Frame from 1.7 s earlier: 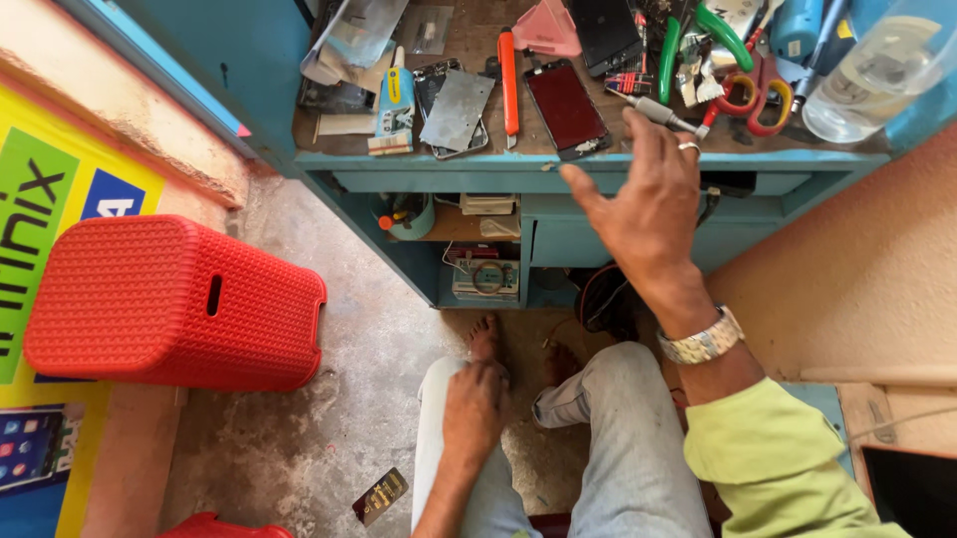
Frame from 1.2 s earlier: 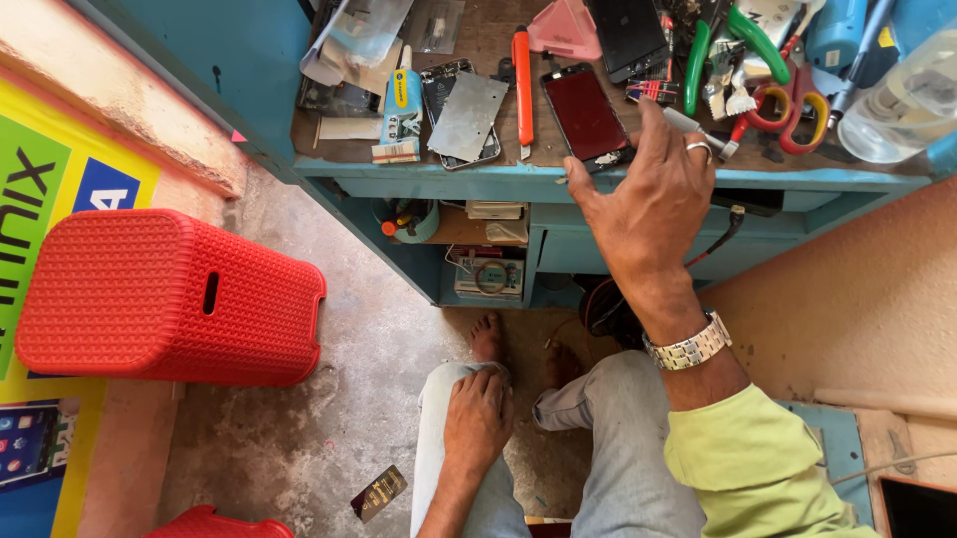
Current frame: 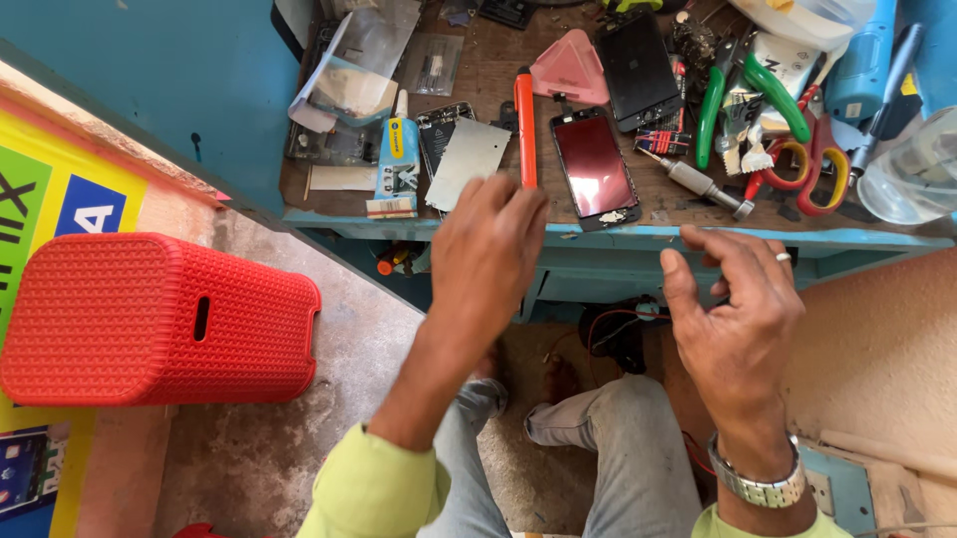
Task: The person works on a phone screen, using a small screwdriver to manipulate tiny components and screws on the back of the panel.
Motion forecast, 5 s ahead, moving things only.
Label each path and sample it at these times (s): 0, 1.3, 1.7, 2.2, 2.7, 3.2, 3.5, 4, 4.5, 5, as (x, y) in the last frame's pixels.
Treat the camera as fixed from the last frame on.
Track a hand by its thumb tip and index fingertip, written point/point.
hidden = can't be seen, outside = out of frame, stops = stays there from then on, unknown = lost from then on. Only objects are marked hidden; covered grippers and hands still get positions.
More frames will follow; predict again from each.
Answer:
silver metal backing plate: (467, 163) (467, 163) (467, 163) (467, 163) (467, 163) (462, 145) (468, 147) (562, 158) (614, 151) (615, 143)
left hand: (546, 209)/(538, 203) (575, 154)/(589, 163) (568, 153)/(583, 165) (539, 187)/(536, 177) (497, 163)/(469, 135) (480, 182)/(406, 110) (466, 136)/(439, 116) (557, 160)/(545, 152) (554, 189)/(553, 183) (570, 215)/(565, 194)
right hand: (667, 254)/(691, 235) (611, 177)/(615, 160) (582, 163)/(585, 148) (652, 175)/(657, 160) (694, 203)/(702, 187) (687, 224)/(696, 209) (680, 229)/(690, 209) (626, 205)/(623, 185) (648, 178)/(648, 160) (652, 163)/(650, 150)

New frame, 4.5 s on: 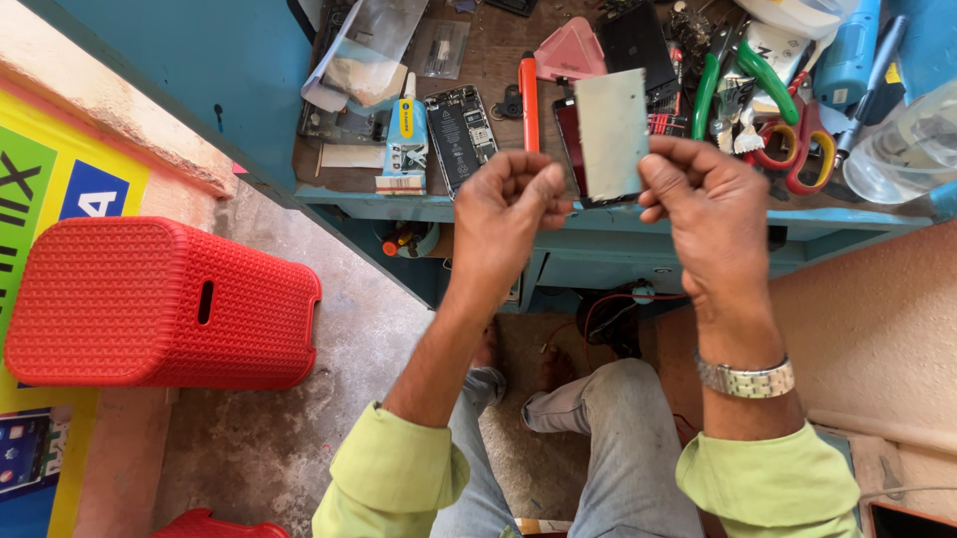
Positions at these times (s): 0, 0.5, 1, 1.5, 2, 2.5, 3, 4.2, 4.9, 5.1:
silver metal backing plate: (612, 134) (612, 130) (601, 139) (591, 145) (597, 147) (602, 161) (605, 231) outside outside outside
phone screen panel with dark red back: (577, 149) (577, 149) (577, 149) (577, 149) (596, 150) (602, 163) (603, 232) outside outside outside
left hand: (554, 171)/(553, 166) (569, 196)/(564, 176) (577, 203)/(576, 179) (582, 206)/(575, 184) (591, 206)/(574, 182) (585, 211)/(580, 201) (594, 268)/(584, 232) (552, 468)/(570, 411) (536, 446)/(571, 405) (523, 440)/(570, 401)
right hand: (644, 160)/(644, 143) (648, 147)/(647, 136) (633, 149)/(635, 141) (623, 150)/(628, 149) (619, 160)/(648, 141) (593, 197)/(639, 154) (626, 247)/(624, 238) (627, 519)/(622, 484) outside/(615, 508) outside/(611, 511)

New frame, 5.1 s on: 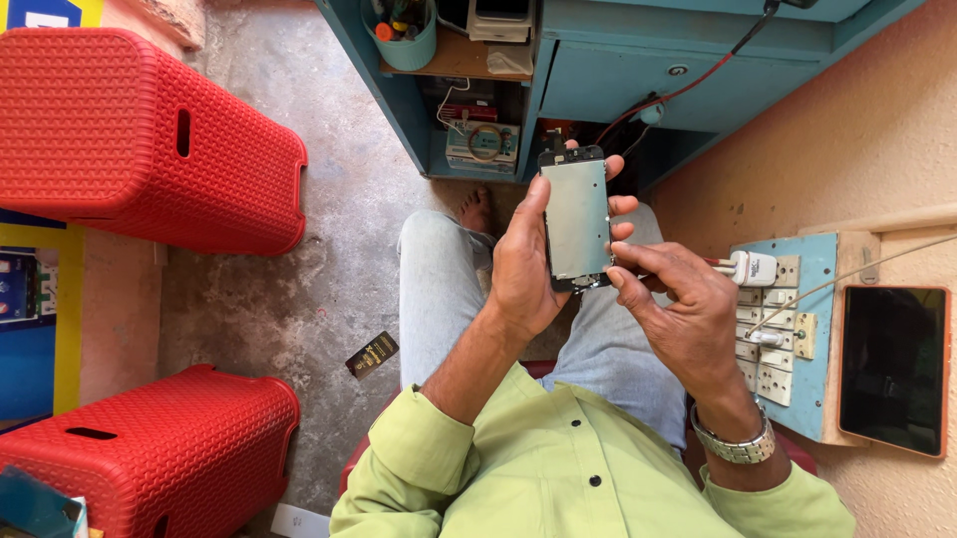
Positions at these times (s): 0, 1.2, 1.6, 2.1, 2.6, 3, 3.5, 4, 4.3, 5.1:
silver metal backing plate: (577, 218) (586, 224) (590, 229) (609, 204) (575, 217) (638, 187) (585, 209) (566, 209) stops
phone screen panel with dark red back: (577, 218) (570, 224) (573, 230) (569, 217) (568, 216) (564, 217) (560, 219) stops
left hand: (533, 179)/(581, 144) (556, 195)/(579, 158) (560, 195)/(592, 176) (515, 173)/(583, 164) (521, 175)/(593, 158) (515, 175)/(577, 164) (511, 186)/(576, 163) (560, 210)/(568, 155) (552, 206)/(563, 153) (545, 200)/(563, 152)
right hand: (612, 273)/(616, 245) (578, 250)/(592, 190) (607, 192)/(604, 186) (612, 248)/(617, 238) (579, 267)/(580, 252) (661, 229)/(701, 198) (624, 230)/(630, 227) (601, 233)/(605, 232) (592, 233)/(596, 232) (588, 235)/(594, 235)

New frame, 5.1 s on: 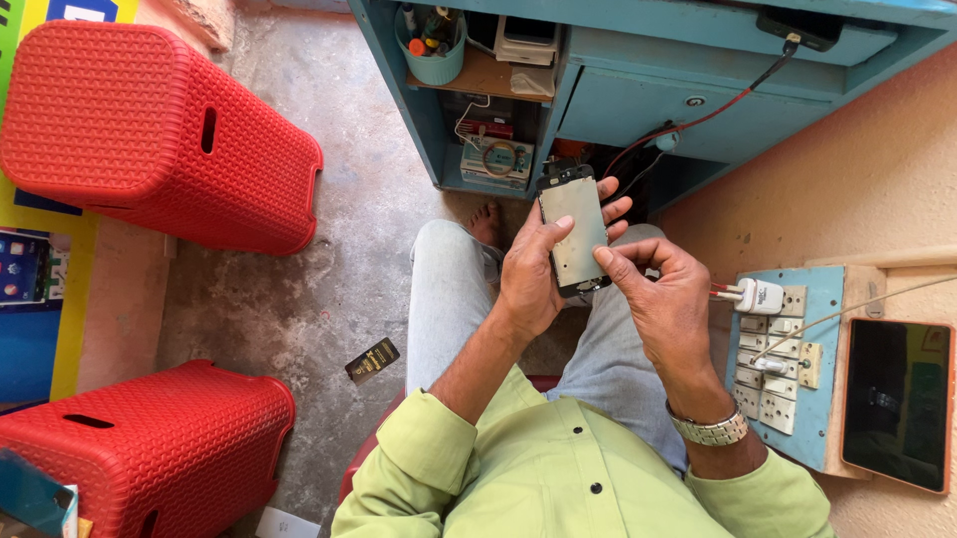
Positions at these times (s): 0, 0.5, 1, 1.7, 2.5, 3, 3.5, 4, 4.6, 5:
left hand: (565, 220)/(584, 175) (560, 211)/(582, 172) (564, 209)/(581, 184) (567, 207)/(588, 192) (583, 239)/(591, 237) (583, 243)/(594, 238) (571, 237)/(580, 234) (572, 240)/(580, 239) (569, 248)/(570, 254) (565, 247)/(569, 251)
right hand: (603, 256)/(608, 257) (626, 270)/(612, 263) (615, 274)/(607, 272) (615, 280)/(610, 274) (617, 277)/(613, 290) (616, 281)/(611, 291) (605, 313)/(596, 276) (608, 304)/(598, 288) stops

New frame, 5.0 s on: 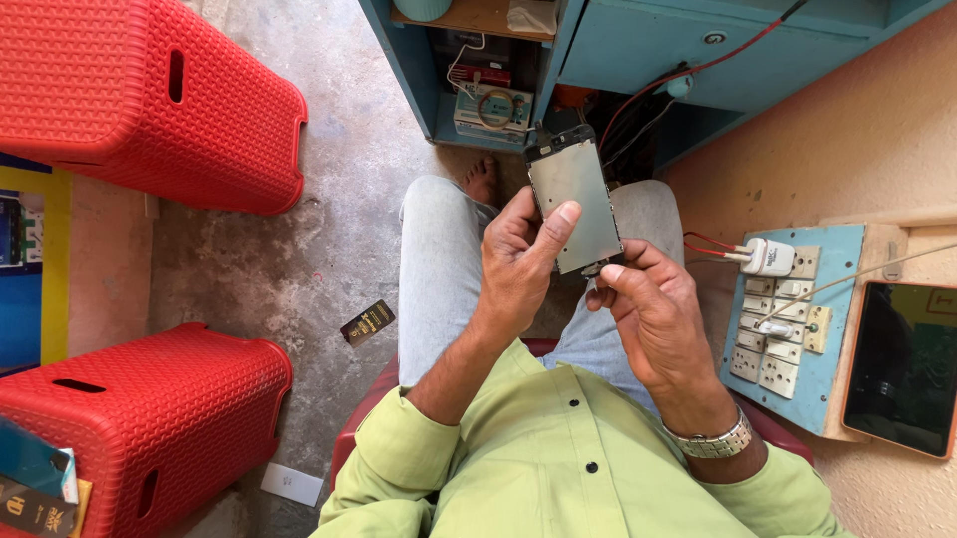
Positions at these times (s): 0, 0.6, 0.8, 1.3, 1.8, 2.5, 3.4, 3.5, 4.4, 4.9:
silver metal backing plate: (576, 206) (576, 209) (576, 209) (574, 208) (572, 207) (584, 224) (565, 198) (545, 193) (515, 188) (509, 185)
phone screen panel with dark red back: (576, 203) (576, 206) (576, 206) (574, 207) (572, 207) (584, 222) (565, 198) (545, 193) (515, 188) (509, 185)
left hand: (568, 209)/(573, 213) (571, 210)/(575, 215) (572, 211)/(576, 215) (566, 209)/(574, 206) (563, 210)/(573, 204) (579, 224)/(587, 215) (557, 183)/(566, 181) (539, 177)/(546, 174) (507, 172)/(518, 173) (501, 169)/(511, 170)
right hand: (615, 269)/(603, 249) (613, 267)/(605, 253) (613, 266)/(605, 252) (612, 267)/(604, 251) (613, 272)/(600, 250) (616, 246)/(609, 240) (618, 197)/(605, 190) (697, 87)/(688, 85) outside outside

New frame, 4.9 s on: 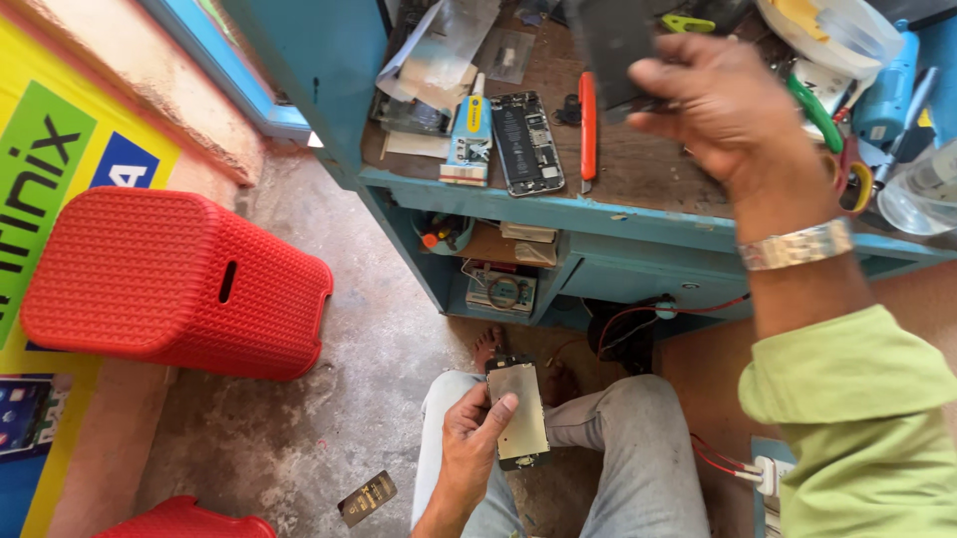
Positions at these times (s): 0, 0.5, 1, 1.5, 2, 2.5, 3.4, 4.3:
silver metal backing plate: (517, 411) (508, 413) (507, 413) (505, 413) (501, 414) (505, 413) (540, 395) (543, 414)
phone screen panel with dark red back: (517, 411) (508, 413) (507, 413) (505, 414) (501, 414) (505, 413) (540, 395) (543, 414)
black phone screen panel: (616, 48) (542, 49) (496, 65) (467, 79) (451, 73) stops
red and black packet: (715, 119) (715, 119) (715, 119) (715, 119) (715, 119) (715, 119) (909, 47) (899, 77)
left hand: (510, 397)/(519, 393) (502, 400)/(510, 399) (502, 401)/(510, 401) (498, 400)/(508, 394) (494, 401)/(504, 400) (498, 400)/(507, 401) (533, 384)/(543, 379) (539, 401)/(548, 397)
right hand: (640, 64)/(634, 51) (562, 70)/(558, 51) (517, 81)/(512, 72) (471, 99)/(503, 96) (668, 51)/(671, 38) (724, 56)/(728, 40) (900, 80)/(943, 65) (744, 93)/(751, 80)

